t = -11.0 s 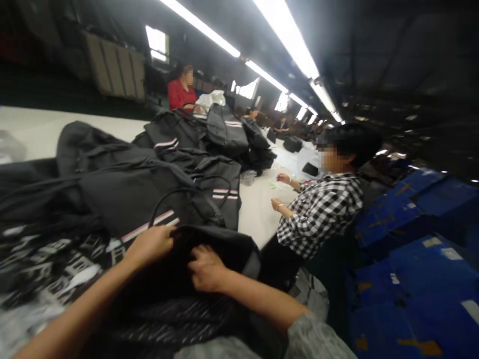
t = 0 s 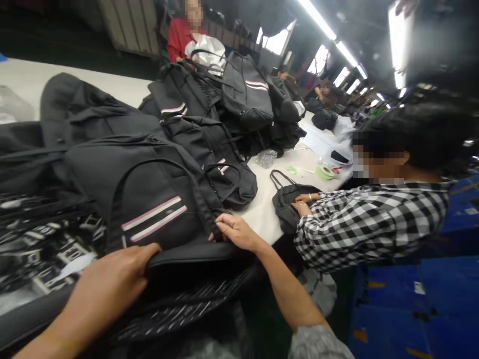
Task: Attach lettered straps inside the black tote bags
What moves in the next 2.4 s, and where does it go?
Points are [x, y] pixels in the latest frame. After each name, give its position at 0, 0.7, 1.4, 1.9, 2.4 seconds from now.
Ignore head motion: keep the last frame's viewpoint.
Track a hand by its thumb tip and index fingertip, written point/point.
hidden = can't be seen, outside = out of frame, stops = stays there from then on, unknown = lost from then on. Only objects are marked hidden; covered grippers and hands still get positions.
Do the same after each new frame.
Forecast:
black tote bag with patterned lining: [157, 289] [173, 291] [172, 278] [171, 269] [166, 275]
left hand: [133, 273]/[155, 264] [135, 297]/[161, 285] unknown
right hand: [218, 220]/[218, 225] [238, 246]/[238, 247] [233, 220]/[232, 220] [237, 218]/[235, 218] [228, 231]/[223, 235]

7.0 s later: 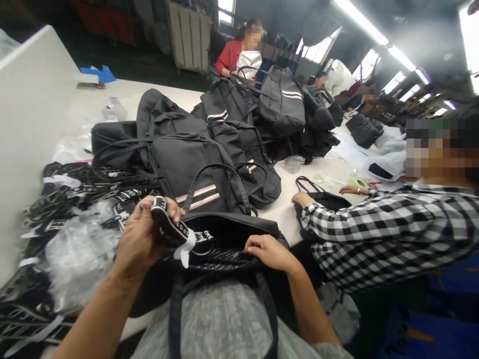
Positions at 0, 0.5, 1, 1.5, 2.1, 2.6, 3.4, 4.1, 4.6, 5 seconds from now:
black tote bag with patterned lining: [213, 251] [217, 230] [217, 227] [193, 257] [196, 253] [195, 250] [194, 252] [197, 248] [228, 224] [229, 216]
bundled black strap with white lettering: [180, 230] [246, 245] [239, 243] [235, 240] [234, 233] [237, 232] [236, 236] [253, 238] [238, 242] [250, 224]
left hand: [157, 201]/[163, 213] [248, 240]/[247, 245] unknown
right hand: [247, 250]/[244, 255] [244, 272]/[244, 273] [244, 239]/[241, 239] [247, 237]/[240, 235] [239, 242]/[236, 245] [237, 240]/[234, 243] [235, 241]/[235, 238] [263, 236]/[262, 239] [239, 235]/[238, 232] [235, 249]/[232, 245]

